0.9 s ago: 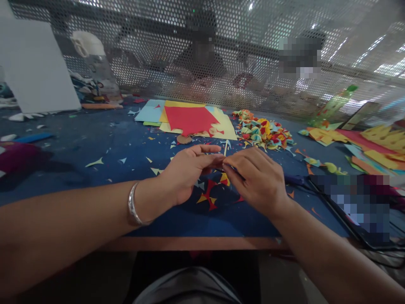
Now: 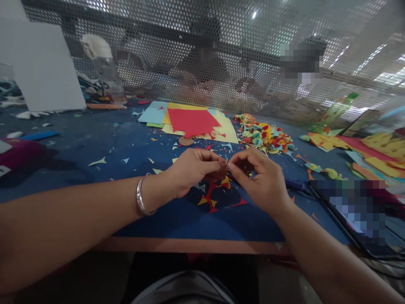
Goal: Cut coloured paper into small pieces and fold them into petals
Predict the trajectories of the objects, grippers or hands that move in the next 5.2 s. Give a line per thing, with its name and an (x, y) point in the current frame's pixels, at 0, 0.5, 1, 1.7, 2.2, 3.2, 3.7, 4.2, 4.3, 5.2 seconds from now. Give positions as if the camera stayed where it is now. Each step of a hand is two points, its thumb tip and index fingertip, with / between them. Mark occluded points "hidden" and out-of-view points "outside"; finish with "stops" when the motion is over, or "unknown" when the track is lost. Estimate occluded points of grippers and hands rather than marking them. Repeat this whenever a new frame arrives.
thin blue rolling tool: hidden hidden hidden hidden hidden (226, 169) (235, 171) (233, 167) (235, 170) (233, 172)
narrow pale yellow paper strip: (227, 164) (225, 167) (226, 168) (225, 169) (224, 171) (226, 168) (211, 144) (217, 152) (217, 155) (216, 169)
left hand: (229, 165)/(227, 168) (228, 171)/(228, 175) (229, 175)/(226, 177) (223, 175)/(223, 177) (221, 176)/(223, 178) (226, 177)/(225, 166) (214, 149)/(210, 145) (219, 159)/(216, 155) (219, 162)/(216, 158) (222, 158)/(216, 168)
right hand: (230, 166)/(231, 168) (228, 168)/(229, 169) (227, 168)/(230, 169) (225, 168)/(229, 169) (227, 169)/(229, 170) (228, 166)/(231, 170) (241, 167)/(242, 170) (241, 170)/(242, 172) (241, 166)/(242, 168) (238, 177)/(240, 180)

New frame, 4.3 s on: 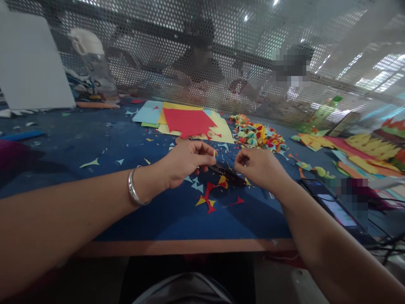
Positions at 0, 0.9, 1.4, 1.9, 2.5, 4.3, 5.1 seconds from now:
narrow pale yellow paper strip: (215, 155) (214, 169) (213, 175) (214, 177) (216, 177) hidden hidden
left hand: (216, 161)/(214, 158) (220, 158)/(214, 168) (222, 173)/(211, 175) (220, 175)/(217, 174) (220, 178)/(218, 176) (216, 165)/(213, 165) (216, 165)/(215, 165)
right hand: (238, 165)/(239, 167) (235, 176)/(237, 179) (235, 178)/(237, 181) (234, 179)/(235, 181) (234, 180)/(232, 182) unknown

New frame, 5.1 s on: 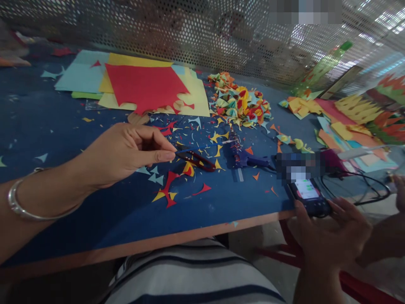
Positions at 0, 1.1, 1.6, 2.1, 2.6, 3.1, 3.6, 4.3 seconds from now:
left hand: (173, 155)/(172, 155) (175, 161)/(172, 162) (176, 163)/(173, 163) (178, 163)/(175, 164) (179, 163)/(175, 162) (176, 160)/(174, 160) (174, 156)/(173, 155) (173, 153)/(171, 154)

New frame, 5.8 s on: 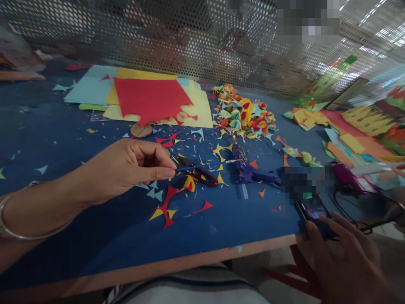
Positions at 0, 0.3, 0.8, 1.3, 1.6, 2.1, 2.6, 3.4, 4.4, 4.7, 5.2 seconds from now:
thin blue rolling tool: (208, 165) (207, 166) (208, 170) (210, 174) (206, 178) (213, 177) (218, 179) (221, 182) (241, 174) (234, 188) (215, 206)
narrow pale yellow paper strip: hidden hidden hidden hidden hidden (180, 183) (179, 188) (183, 186) (174, 169) (175, 172) (179, 173)
left hand: (173, 172)/(171, 174) (173, 173)/(171, 175) (175, 176)/(172, 177) (181, 181)/(178, 176) (181, 179)/(178, 171) (183, 187)/(178, 179) (183, 181)/(180, 177) (184, 189)/(181, 181) (178, 167)/(171, 162) (178, 170)/(170, 166) (180, 172)/(177, 164)
right hand: (307, 221)/(320, 217) (308, 221)/(319, 218) (309, 221)/(320, 217) (288, 212)/(289, 202) (206, 192)/(206, 189) (202, 167)/(200, 182) (204, 173)/(201, 186) (204, 178)/(203, 191) (228, 165)/(224, 169) (224, 181)/(225, 175) (225, 177)/(218, 174)

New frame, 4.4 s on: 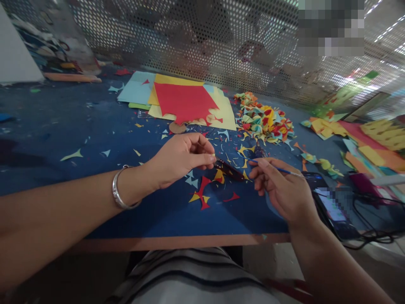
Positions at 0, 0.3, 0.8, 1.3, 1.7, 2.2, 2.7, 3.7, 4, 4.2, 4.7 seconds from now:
thin blue rolling tool: (273, 168) (266, 180) (245, 197) stops
narrow pale yellow paper strip: (215, 160) (217, 161) (218, 163) (218, 161) (221, 163) (222, 164) (219, 164) hidden hidden hidden hidden
red and yellow paper petal: (219, 177) (219, 177) (219, 177) (219, 177) (219, 177) (219, 177) (219, 177) (219, 176) (221, 158) (226, 164) (220, 165)
left hand: (218, 158)/(212, 154) (220, 160)/(213, 156) (220, 163)/(217, 156) (221, 169)/(220, 159) (223, 163)/(218, 156) (224, 172)/(217, 157) (218, 168)/(214, 157) (214, 174)/(210, 177) (214, 160)/(212, 163) (220, 164)/(217, 166) (216, 167)/(217, 161)
right hand: (259, 161)/(252, 165) (255, 175)/(253, 170) (257, 171)/(249, 168) (226, 166)/(219, 167) (228, 164)/(222, 164) (229, 165)/(224, 164) (230, 165)/(225, 164) (231, 167)/(225, 169) (232, 164)/(228, 164) (230, 166)/(227, 165) (225, 171)/(223, 169)

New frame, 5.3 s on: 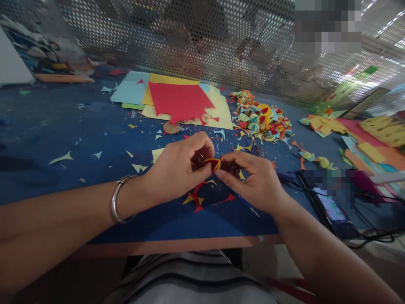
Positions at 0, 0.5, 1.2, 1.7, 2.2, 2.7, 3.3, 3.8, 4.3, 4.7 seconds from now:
red and yellow paper petal: (214, 164) (222, 168) (221, 175) (219, 178) (216, 177) (212, 173) (208, 185) (209, 187) (218, 172) (219, 168)
left hand: (209, 164)/(208, 161) (217, 171)/(215, 169) (216, 177)/(211, 172) (218, 184)/(209, 177) (207, 180)/(209, 179) (208, 171)/(207, 170) (207, 183)/(211, 169) (210, 177)/(220, 166) (208, 172)/(215, 175) (206, 170)/(216, 174)
right hand: (216, 173)/(217, 169) (227, 170)/(221, 170) (226, 175)/(219, 175) (225, 177)/(218, 178) (225, 177)/(219, 177) (221, 176)/(215, 177) (217, 185)/(208, 180) (218, 187)/(211, 185) (225, 173)/(221, 170) (227, 171)/(222, 168)

